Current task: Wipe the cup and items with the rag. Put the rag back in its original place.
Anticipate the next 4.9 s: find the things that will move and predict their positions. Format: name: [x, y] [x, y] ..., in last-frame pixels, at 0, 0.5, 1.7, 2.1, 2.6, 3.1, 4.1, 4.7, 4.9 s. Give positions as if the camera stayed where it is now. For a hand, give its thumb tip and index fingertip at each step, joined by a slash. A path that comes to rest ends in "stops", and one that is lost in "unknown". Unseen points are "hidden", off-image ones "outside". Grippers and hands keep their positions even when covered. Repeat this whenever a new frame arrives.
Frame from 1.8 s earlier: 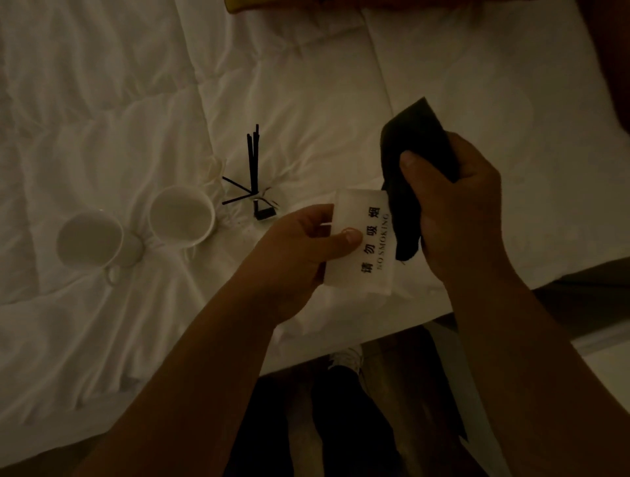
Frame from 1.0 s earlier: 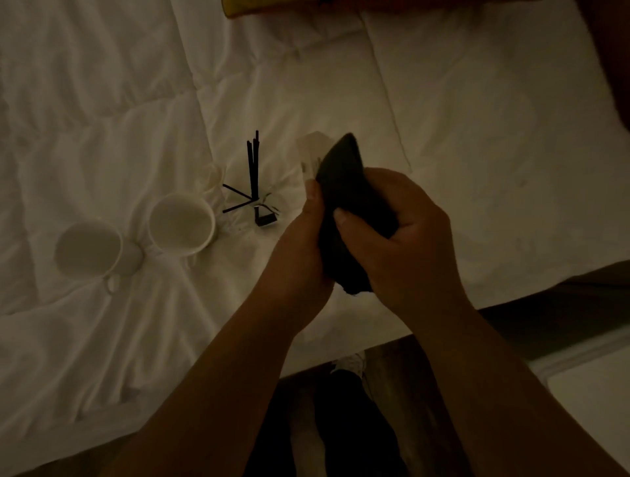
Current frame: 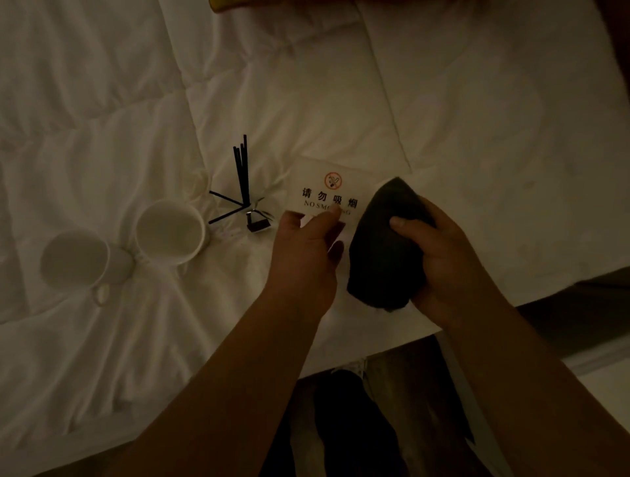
dark green rag: [387, 246] [394, 207] hidden hidden hidden hidden hidden hidden hidden
white no-smoking sign: [330, 192] [321, 183] hidden hidden hidden hidden hidden hidden hidden
left hand: [336, 211]/[325, 195] [330, 200]/[328, 204] unknown
right hand: [384, 221]/[383, 194] [395, 179]/[391, 160] unknown

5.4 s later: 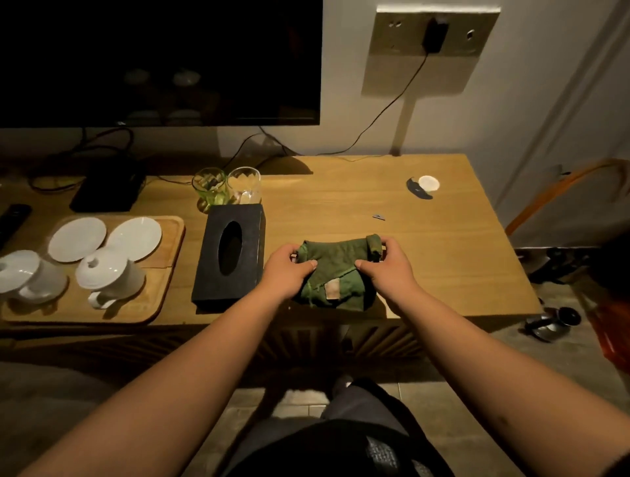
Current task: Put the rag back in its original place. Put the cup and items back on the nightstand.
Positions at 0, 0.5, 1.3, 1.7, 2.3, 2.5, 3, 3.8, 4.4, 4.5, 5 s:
dark green rag: [338, 271] [335, 248] [341, 229] [341, 229] hidden hidden hidden hidden hidden hidden hidden
left hand: [315, 261]/[309, 256] [313, 256]/[309, 249] [351, 231]/[345, 193] [431, 291]/[457, 238] unknown
right hand: [355, 261]/[368, 243] [349, 255]/[355, 240] [364, 242]/[390, 214] [436, 303]/[509, 293] unknown

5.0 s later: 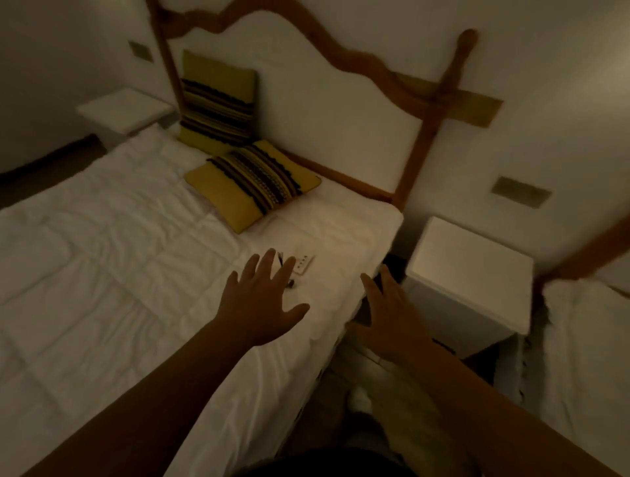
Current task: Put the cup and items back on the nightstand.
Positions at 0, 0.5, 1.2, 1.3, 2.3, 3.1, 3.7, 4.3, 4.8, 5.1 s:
white cup: [245, 326] [245, 326] [245, 326] [245, 326] [245, 328] [250, 319] [305, 287] [394, 250] [436, 234] [438, 230]
white cup: [269, 299] [269, 299] [269, 299] [269, 299] [268, 303] [279, 298] [330, 285] [419, 253] [464, 244] [466, 241]
left hand: [308, 303]/[289, 252] [268, 281]/[222, 261] [246, 312]/[213, 307] [245, 315]/[212, 311] [262, 332]/[241, 316] [264, 329]/[250, 305] [316, 300]/[310, 273] [400, 263]/[397, 240] [440, 245]/[436, 224] [440, 241]/[442, 221]
right hand: [342, 320]/[367, 269] [298, 274]/[286, 238] [268, 304]/[260, 277] [267, 306]/[259, 280] [275, 315]/[252, 303] [280, 316]/[263, 293] [323, 302]/[318, 277] [411, 267]/[412, 244] [451, 253]/[461, 233] [455, 249]/[466, 234]

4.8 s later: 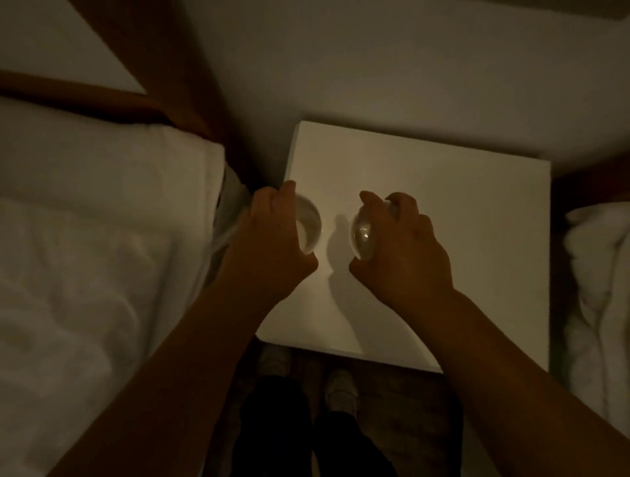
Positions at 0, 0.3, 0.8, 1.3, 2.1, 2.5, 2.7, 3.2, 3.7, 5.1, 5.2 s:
white no-smoking sign: outside outside outside outside outside outside outside outside outside [87, 345] [145, 327]
white cup: [293, 224] [309, 183] [322, 155] [323, 148] [324, 139] stops
white cup: [380, 231] [387, 200] [387, 166] [387, 159] [391, 150] stops
reed diffuser with white rose: outside outside outside outside outside outside outside outside outside outside [47, 374]
left hand: [313, 252]/[290, 182] [322, 213]/[314, 146] [330, 187]/[326, 121] [338, 181]/[329, 110] [343, 175]/[330, 105] [289, 188]/[246, 130] [219, 239]/[164, 185] [61, 452]/[10, 427] outside outside [53, 375]/[44, 348]
right hand: [350, 264]/[365, 193] [362, 228]/[386, 170] [358, 192]/[389, 132] [358, 185]/[389, 127] [351, 167]/[404, 108] [302, 195]/[342, 126] [230, 247]/[246, 167] [60, 410]/[16, 353] outside [72, 354]/[78, 339] [136, 327]/[139, 314]

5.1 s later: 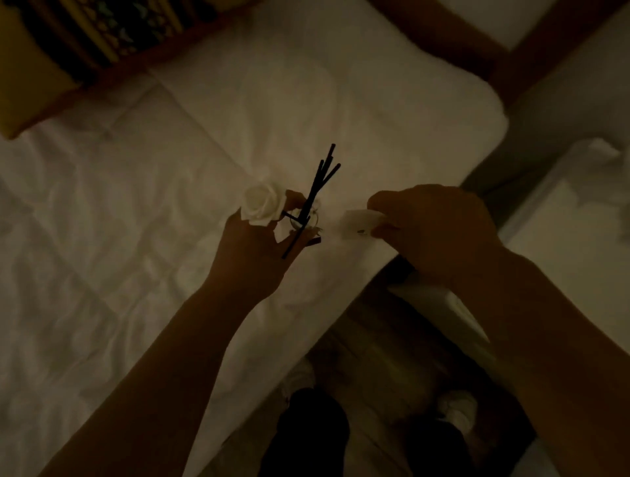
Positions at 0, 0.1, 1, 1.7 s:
white no-smoking sign: [366, 222] [424, 237] outside outside
reed diffuser with white rose: [305, 224] [377, 227] outside outside
left hand: [311, 230]/[302, 203] [382, 230]/[371, 205] outside outside
right hand: [373, 222]/[373, 213] [442, 233]/[436, 224] outside outside

